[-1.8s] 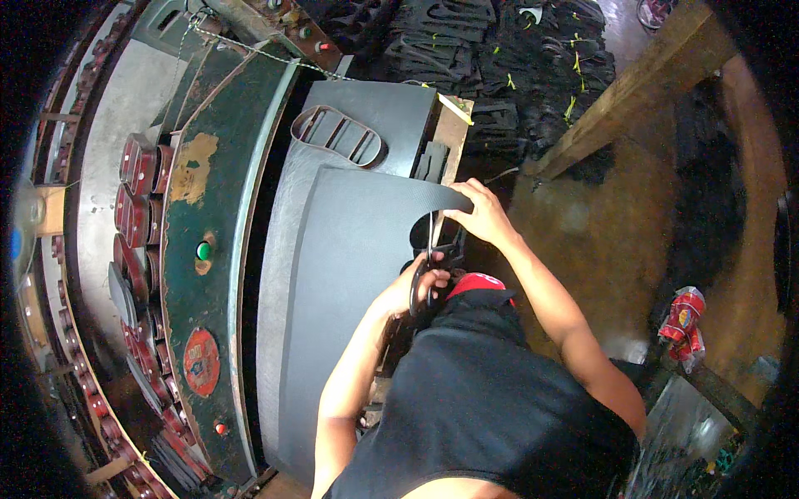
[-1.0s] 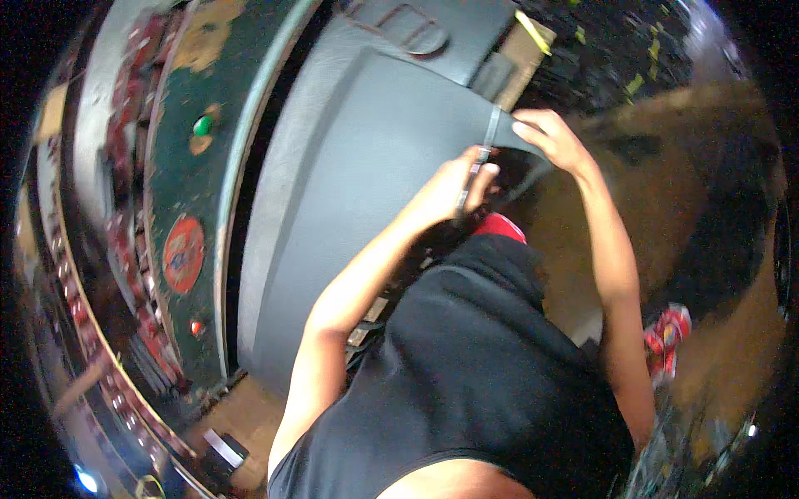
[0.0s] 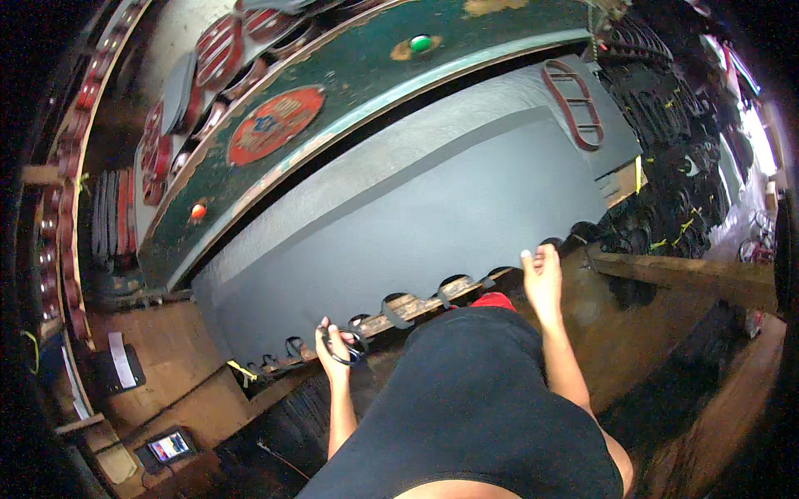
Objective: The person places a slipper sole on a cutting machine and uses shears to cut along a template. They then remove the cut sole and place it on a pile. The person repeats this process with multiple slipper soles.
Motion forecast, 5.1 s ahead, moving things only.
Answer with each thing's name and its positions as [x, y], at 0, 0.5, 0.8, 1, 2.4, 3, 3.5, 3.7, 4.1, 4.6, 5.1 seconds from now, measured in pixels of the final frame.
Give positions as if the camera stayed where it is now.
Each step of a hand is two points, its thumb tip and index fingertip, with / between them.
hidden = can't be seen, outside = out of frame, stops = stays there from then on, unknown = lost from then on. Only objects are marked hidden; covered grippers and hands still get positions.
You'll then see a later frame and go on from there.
black-handled shears: [340, 342] [294, 327] [337, 301] [410, 272] [589, 198] [543, 246] [482, 281] [495, 275] [507, 267] [396, 303] [456, 281]
gray scallop-edged rubber sheet: [418, 231] [376, 223] [377, 197] stops
perforated rubber scrap lattice: [399, 319] [399, 319] [399, 319] [527, 242] [573, 237] [555, 262] [541, 273] [540, 271] [547, 271] [511, 293] [514, 294]
left hand: [332, 323]/[331, 315] [283, 315]/[291, 310] [344, 286]/[347, 279] [421, 274]/[424, 257] [597, 210]/[595, 202] [557, 253]/[552, 249] [491, 285]/[496, 280] [500, 284]/[506, 276] [519, 273]/[520, 271] [408, 311]/[418, 302] [465, 291]/[467, 291]
right hand: [525, 253]/[535, 252] [491, 196]/[494, 192] [538, 222]/[546, 214] [555, 229]/[570, 222] [621, 208]/[613, 216] [588, 240]/[588, 251] [526, 263]/[536, 257] [526, 263]/[527, 258] [524, 277]/[526, 278] [472, 303]/[476, 289] [475, 303]/[477, 296]

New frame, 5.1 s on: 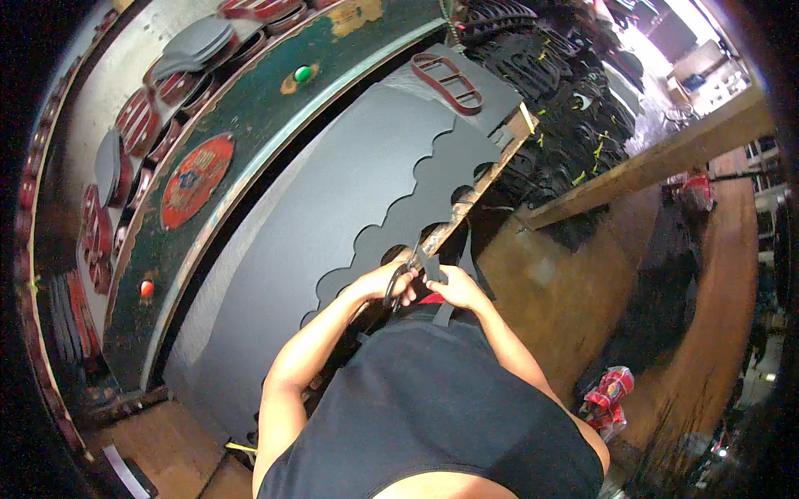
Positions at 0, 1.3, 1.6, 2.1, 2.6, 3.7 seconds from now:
black-handled shears: [402, 272] [347, 340] [318, 372] [329, 364] [324, 402] [372, 377]
perforated rubber scrap lattice: [464, 272] [436, 288] [426, 320] [433, 318] [427, 318] [374, 397]
left hand: [414, 277]/[417, 278] [359, 339]/[360, 334] [328, 373]/[328, 366] [342, 354]/[345, 348] [320, 398]/[335, 378] [360, 375]/[360, 361]
right hand: [429, 286]/[428, 281] [403, 313]/[401, 299] [399, 322]/[396, 307] [405, 324]/[402, 311] [408, 326]/[410, 316] [435, 314]/[435, 311]

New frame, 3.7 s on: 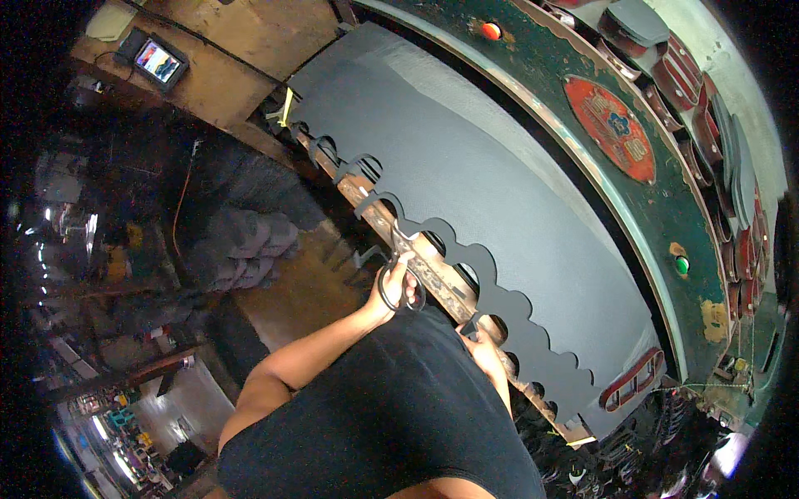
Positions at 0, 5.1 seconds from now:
black-handled shears: [399, 268] [314, 157]
left hand: [405, 258]/[416, 256] [318, 145]/[333, 146]

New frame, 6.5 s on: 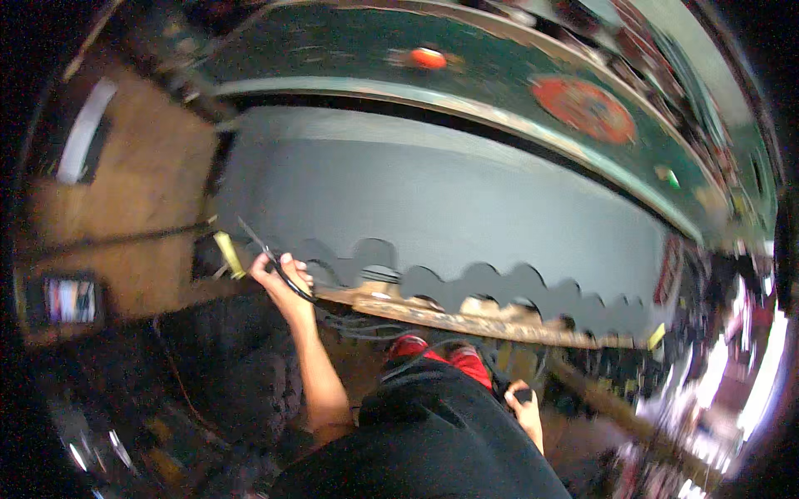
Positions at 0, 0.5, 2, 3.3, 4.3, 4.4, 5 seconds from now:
black-handled shears: [277, 264] [439, 207] hidden hidden hidden hidden hidden
perforated rubber scrap lattice: [399, 337] [507, 380] [524, 487] outside [652, 485] [654, 485] [657, 471]
left hand: [285, 252]/[273, 255] [473, 245]/[470, 220] outside outside [676, 488]/[677, 494] [676, 489]/[677, 495] [665, 474]/[678, 469]
right hand: [505, 397]/[510, 398] [514, 443]/[512, 445] outside outside outside outside [670, 488]/[670, 483]

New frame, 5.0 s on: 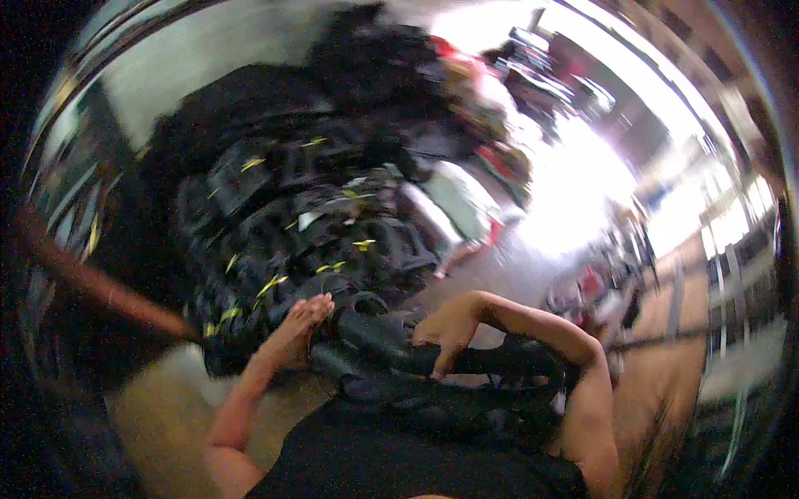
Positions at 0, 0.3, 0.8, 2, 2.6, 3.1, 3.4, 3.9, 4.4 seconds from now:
perforated rubber scrap lattice: [431, 362] [360, 404] [425, 343] [473, 216] [304, 199] [296, 217] stops
left hand: [323, 361]/[339, 309] [320, 465]/[281, 439] [315, 318]/[359, 267] [358, 118]/[361, 99] [268, 246]/[256, 251] [257, 264]/[247, 275] [247, 273]/[244, 280] [316, 451]/[323, 453] [239, 484]/[245, 482]
right hand: [441, 380]/[428, 364] [334, 425]/[343, 426] [461, 382]/[445, 375] [574, 389]/[570, 384] [451, 334]/[453, 334] [442, 339]/[442, 343] [445, 335]/[445, 336] [404, 348]/[405, 348] [288, 378]/[292, 372]

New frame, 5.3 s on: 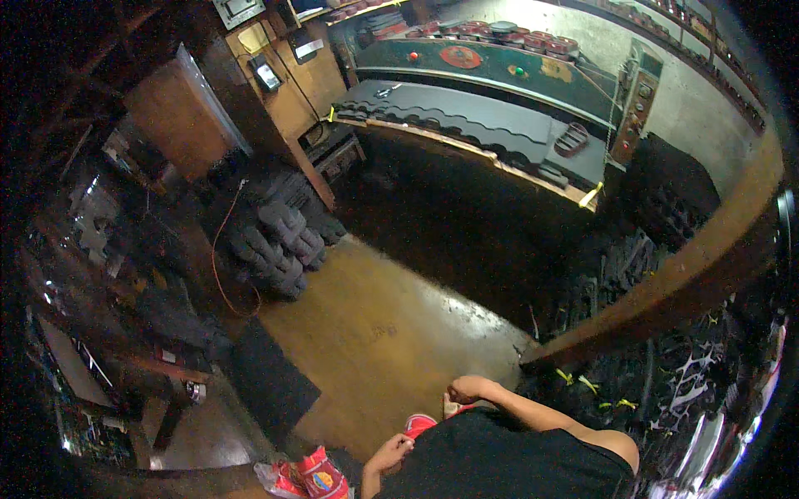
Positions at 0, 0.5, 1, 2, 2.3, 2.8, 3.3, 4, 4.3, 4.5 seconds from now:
black-handled shears: [386, 91] [386, 91] [386, 91] [386, 87] [383, 63] [413, 29] [419, 27] [419, 27] [419, 27] hidden
gray scallop-edged rubber sheet: [449, 109] [449, 109] [449, 109] [439, 111] [438, 126] [442, 127] [445, 129] [468, 145] [490, 153] [501, 171]
gray scallop-edged rubber sheet: [444, 128] [444, 128] [444, 128] [444, 128] hidden hidden hidden [462, 132] [484, 136] [500, 156]
left hand: [412, 445]/[412, 445] [374, 265]/[373, 270] [402, 134]/[406, 138] [387, 84]/[384, 83] [378, 54]/[380, 56] [412, 25]/[411, 24] [415, 80]/[417, 77] [416, 84]/[418, 90] [418, 76]/[423, 77] [456, 82]/[462, 84]
right hand: [448, 390]/[453, 385] [434, 264]/[442, 264] [496, 138]/[494, 139] [533, 117]/[540, 121] [524, 153]/[527, 159] [522, 142]/[536, 152] [526, 136]/[540, 150] [504, 121]/[516, 133] [521, 133]/[534, 152] [546, 174]/[553, 191]

